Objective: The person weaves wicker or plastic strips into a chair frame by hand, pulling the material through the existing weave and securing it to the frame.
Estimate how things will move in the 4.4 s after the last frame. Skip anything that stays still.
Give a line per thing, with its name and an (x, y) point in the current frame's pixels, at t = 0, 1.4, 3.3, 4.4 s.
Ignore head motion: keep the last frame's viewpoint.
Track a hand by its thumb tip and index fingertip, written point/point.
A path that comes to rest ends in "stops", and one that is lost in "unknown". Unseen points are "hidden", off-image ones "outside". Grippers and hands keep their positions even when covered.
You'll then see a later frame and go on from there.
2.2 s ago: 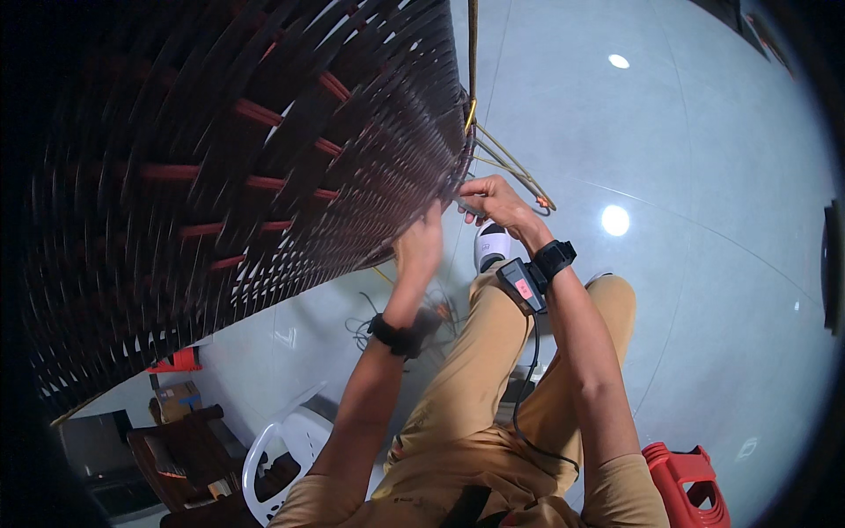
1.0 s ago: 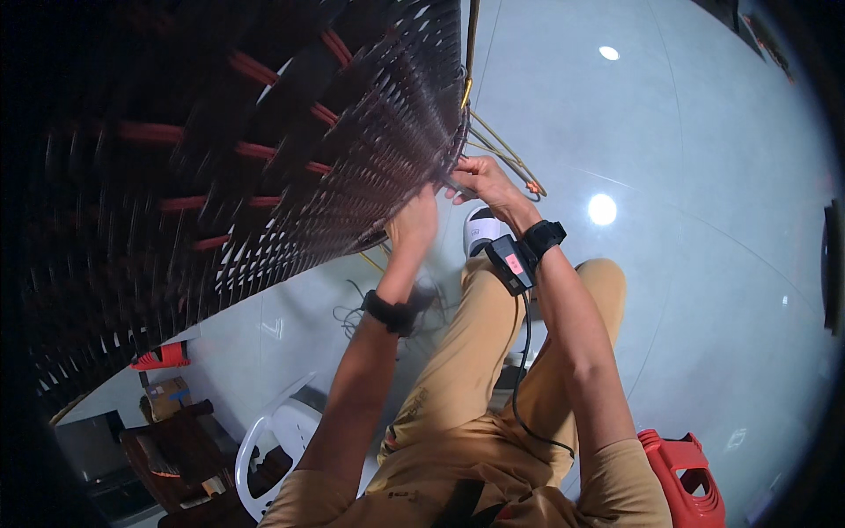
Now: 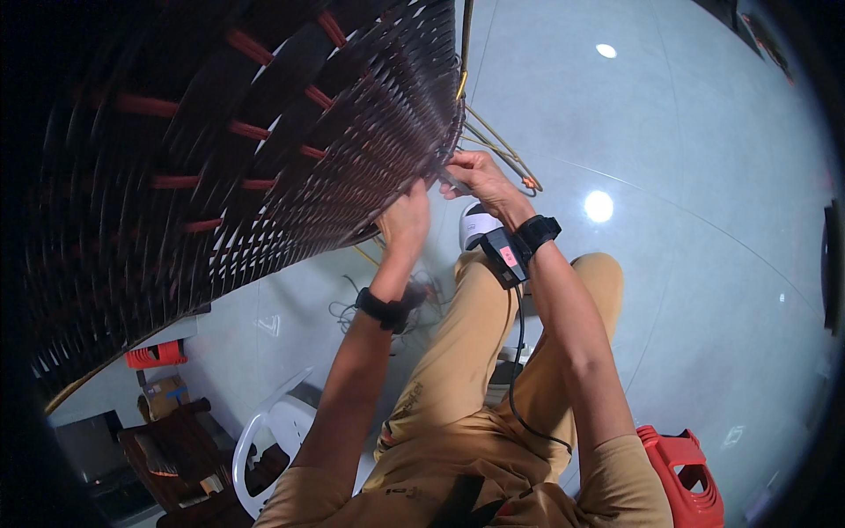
dark woven wicker chair with gold metal frame: (301, 132) (292, 130) (293, 117) (288, 114)
short gray plastic strip: (450, 181) (445, 172) (442, 160) (441, 162)
left hand: (417, 175)/(404, 169) (411, 150)/(413, 162) (444, 172)/(427, 153) (442, 175)/(426, 177)
right hand: (444, 167)/(435, 167) (440, 170)/(436, 173) (451, 134)/(451, 134) (452, 162)/(452, 161)

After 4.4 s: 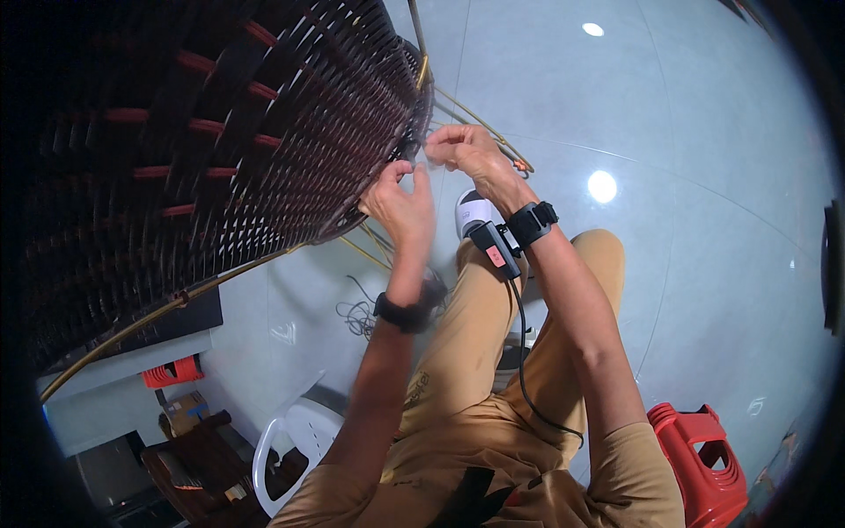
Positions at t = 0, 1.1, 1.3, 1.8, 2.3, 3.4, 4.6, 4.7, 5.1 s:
left hand: (422, 166)/(407, 170) (416, 174)/(407, 170) (417, 179)/(407, 179) (424, 165)/(431, 175) (446, 185)/(453, 191) (416, 158)/(401, 144) (411, 163)/(396, 147) stops
right hand: (430, 151)/(430, 150) (430, 159)/(420, 159) (427, 158)/(424, 161) (428, 157)/(428, 163) (431, 148)/(436, 162) (429, 157)/(423, 172) (434, 174)/(433, 183) (435, 174)/(434, 182) (441, 167)/(432, 178)

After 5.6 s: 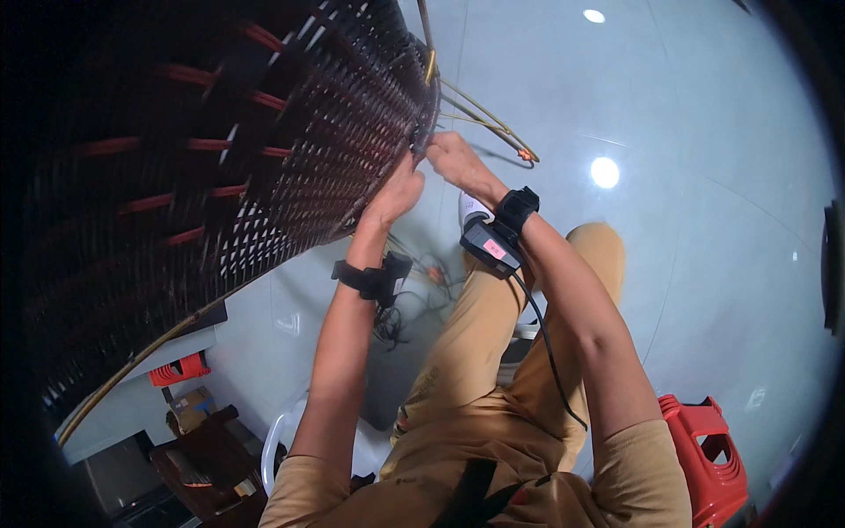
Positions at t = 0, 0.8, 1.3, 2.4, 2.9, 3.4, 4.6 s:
dark woven wicker chair with gold metal frame: (267, 145) (264, 121) (266, 126) (274, 130) stops
left hand: (416, 171)/(418, 148) (421, 147)/(410, 150) (423, 149)/(406, 141) (398, 147)/(389, 151) (405, 144)/(400, 146) (406, 144)/(397, 134) (407, 143)/(396, 135)
right hand: (432, 147)/(428, 154) (469, 146)/(467, 149) (462, 144)/(460, 137) (439, 160)/(431, 161) (439, 167)/(431, 174) (433, 154)/(433, 164) (440, 148)/(437, 144)

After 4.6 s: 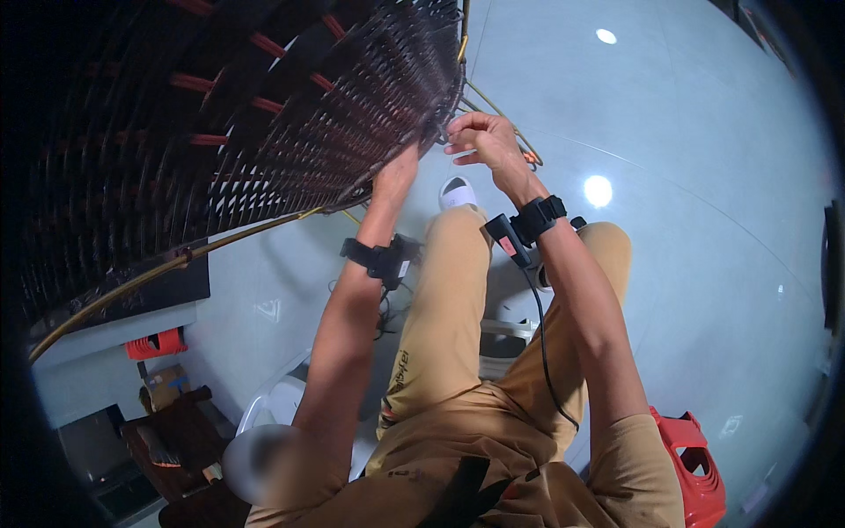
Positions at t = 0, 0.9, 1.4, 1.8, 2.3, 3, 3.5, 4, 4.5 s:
left hand: (422, 127)/(411, 119) (429, 135)/(427, 129) (432, 134)/(427, 132) (434, 134)/(427, 131) (433, 134)/(420, 129) (431, 135)/(426, 131) (429, 138)/(426, 132) (430, 140)/(429, 132) (440, 143)/(422, 120)
right hand: (455, 135)/(452, 132) (447, 136)/(447, 138) (446, 134)/(445, 134) (448, 137)/(448, 134) (446, 137)/(447, 134) (447, 138)/(446, 137) (449, 135)/(445, 137) (449, 133)/(445, 137) (458, 133)/(462, 146)

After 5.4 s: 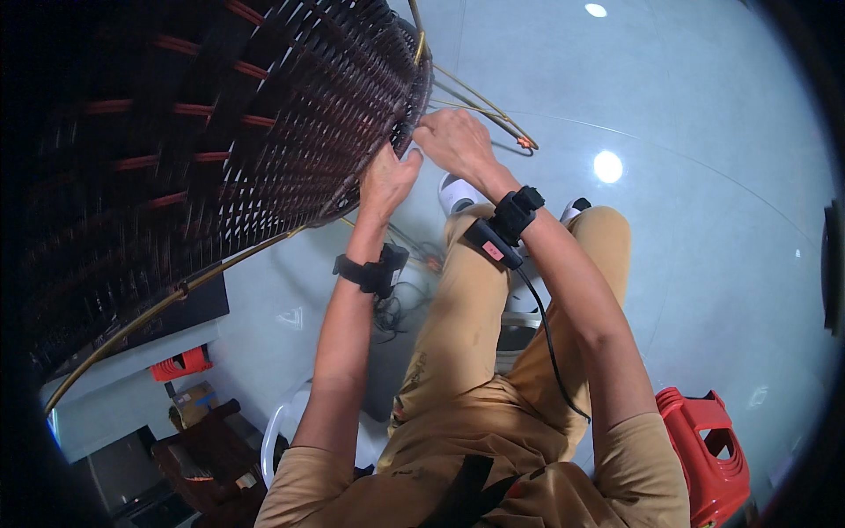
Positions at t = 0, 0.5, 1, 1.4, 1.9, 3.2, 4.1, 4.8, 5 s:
dark woven wicker chair with gold metal frame: (257, 119) (253, 123) (258, 125) (247, 124) (245, 122) (228, 112) (245, 118) (240, 119) (252, 110)
left hand: (420, 142)/(399, 126) (413, 140)/(395, 130) (419, 139)/(400, 123) (413, 148)/(404, 133) (408, 147)/(406, 132) (409, 154)/(382, 101) (417, 154)/(400, 114) (412, 154)/(388, 116) (412, 192)/(395, 141)
right hand: (425, 131)/(428, 136) (424, 136)/(434, 157) (434, 134)/(437, 141) (417, 130)/(420, 147) (413, 128)/(405, 140) (477, 133)/(476, 138) (418, 128)/(413, 132) (450, 121)/(443, 122) (468, 125)/(460, 127)

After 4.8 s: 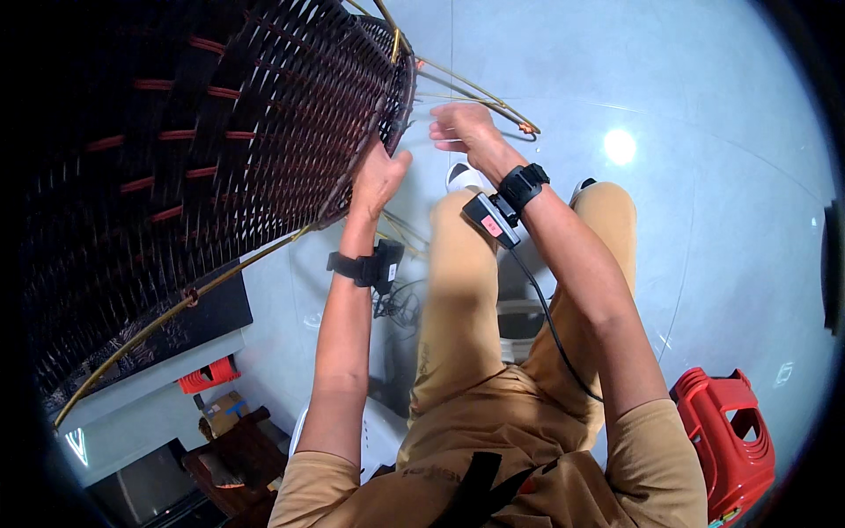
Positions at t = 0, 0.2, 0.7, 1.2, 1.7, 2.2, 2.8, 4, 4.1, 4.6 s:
dark woven wicker chair with gold metal frame: (238, 135) (247, 125) (274, 123) (295, 87) (293, 95) (254, 112) (222, 108) (214, 132) (214, 126) (212, 137)
left hand: (405, 149)/(378, 115) (409, 185)/(386, 139) (260, 268)/(235, 262) (271, 229)/(311, 222) (281, 233)/(314, 234) (233, 264)/(282, 262) (183, 216)/(217, 218) (159, 224)/(186, 223) (158, 226)/(185, 225) (157, 232)/(184, 231)
right hand: (440, 113)/(433, 115) (457, 115)/(450, 118) (490, 103)/(494, 98) (401, 63)/(399, 87) (399, 75)/(399, 103) (379, 66)/(414, 106) (299, 65)/(319, 79) (328, 116)/(323, 131) (327, 116)/(327, 127) (327, 119)/(331, 129)

